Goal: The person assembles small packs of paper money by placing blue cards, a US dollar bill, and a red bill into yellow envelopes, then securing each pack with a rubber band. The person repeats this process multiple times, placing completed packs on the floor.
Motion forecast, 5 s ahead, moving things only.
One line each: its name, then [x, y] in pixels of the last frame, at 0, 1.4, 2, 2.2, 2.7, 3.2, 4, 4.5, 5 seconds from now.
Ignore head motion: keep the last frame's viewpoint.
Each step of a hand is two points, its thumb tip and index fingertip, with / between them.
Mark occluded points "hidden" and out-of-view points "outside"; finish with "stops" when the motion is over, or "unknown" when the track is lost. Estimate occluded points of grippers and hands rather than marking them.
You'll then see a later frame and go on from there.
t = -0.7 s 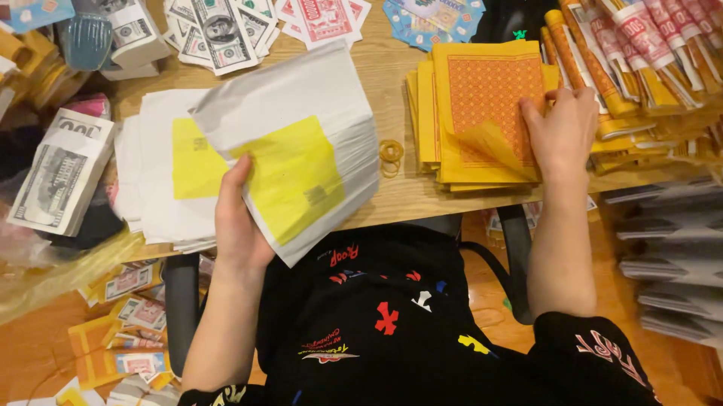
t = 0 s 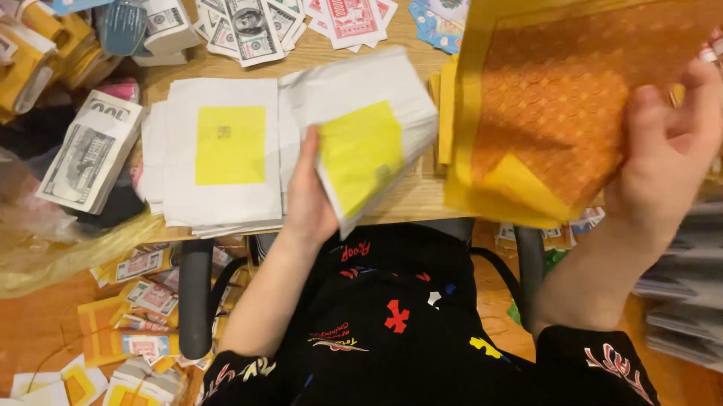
white paper sheet with yellow square: [359, 141] [462, 168] [453, 158] [450, 154] [443, 146] hidden hidden hidden hidden
yellow paper with orange pattern: [571, 107] [475, 76] [535, 245] [464, 265] [404, 168] [429, 131] [487, 112] [459, 85] [438, 95]
US hundred-dollar bill: [253, 27] [253, 27] [253, 27] [253, 27] [253, 27] [253, 27] [247, 15] [435, 56] [438, 102]
left hand: [316, 132]/[354, 117] [369, 180]/[384, 148] [337, 271]/[392, 247] [419, 242]/[453, 209] [406, 167]/[381, 131] [409, 156]/[401, 131] [256, 20]/outside [408, 89]/[429, 61] [407, 123]/[384, 66]
right hand: [626, 94]/[650, 69] [538, 146]/[541, 104] [602, 207]/[553, 185] [510, 201]/[471, 214] [440, 140]/[427, 94] [421, 132]/[429, 101] [488, 109]/[484, 88] [450, 92]/[451, 71] [455, 88]/[448, 61]

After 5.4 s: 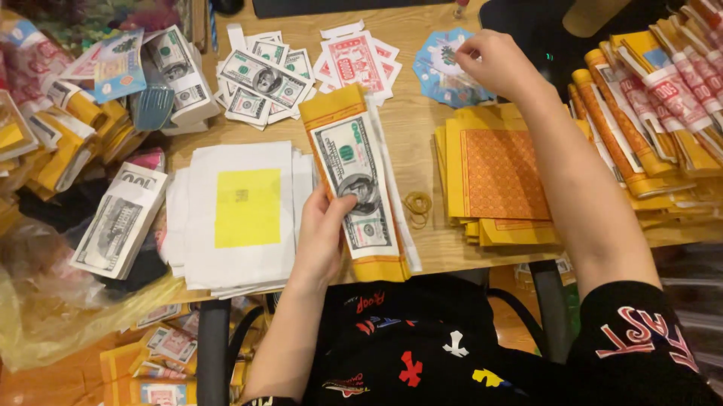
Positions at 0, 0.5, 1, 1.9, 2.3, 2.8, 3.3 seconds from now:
white paper sheet with yellow square: [392, 186] [371, 182] [367, 177] [307, 188] stops
yellow paper with orange pattern: [355, 186] [338, 186] [332, 177] [281, 197] [283, 202] stops
US hundred-dollar bill: [355, 186] [335, 180] [326, 184] [262, 203] [264, 208] [259, 212] [258, 208]
blue paper card: [454, 68] [446, 55] [355, 138] hidden hidden hidden hidden
left hand: [354, 197]/[355, 177] [336, 195]/[333, 166] [334, 193]/[321, 157] [280, 215]/[276, 191] stops
right hand: [456, 59]/[457, 61] [465, 62]/[465, 47] [365, 174]/[373, 184] [327, 70]/[359, 51] [338, 67]/[357, 56] [357, 72]/[354, 52] [325, 71]/[350, 54]

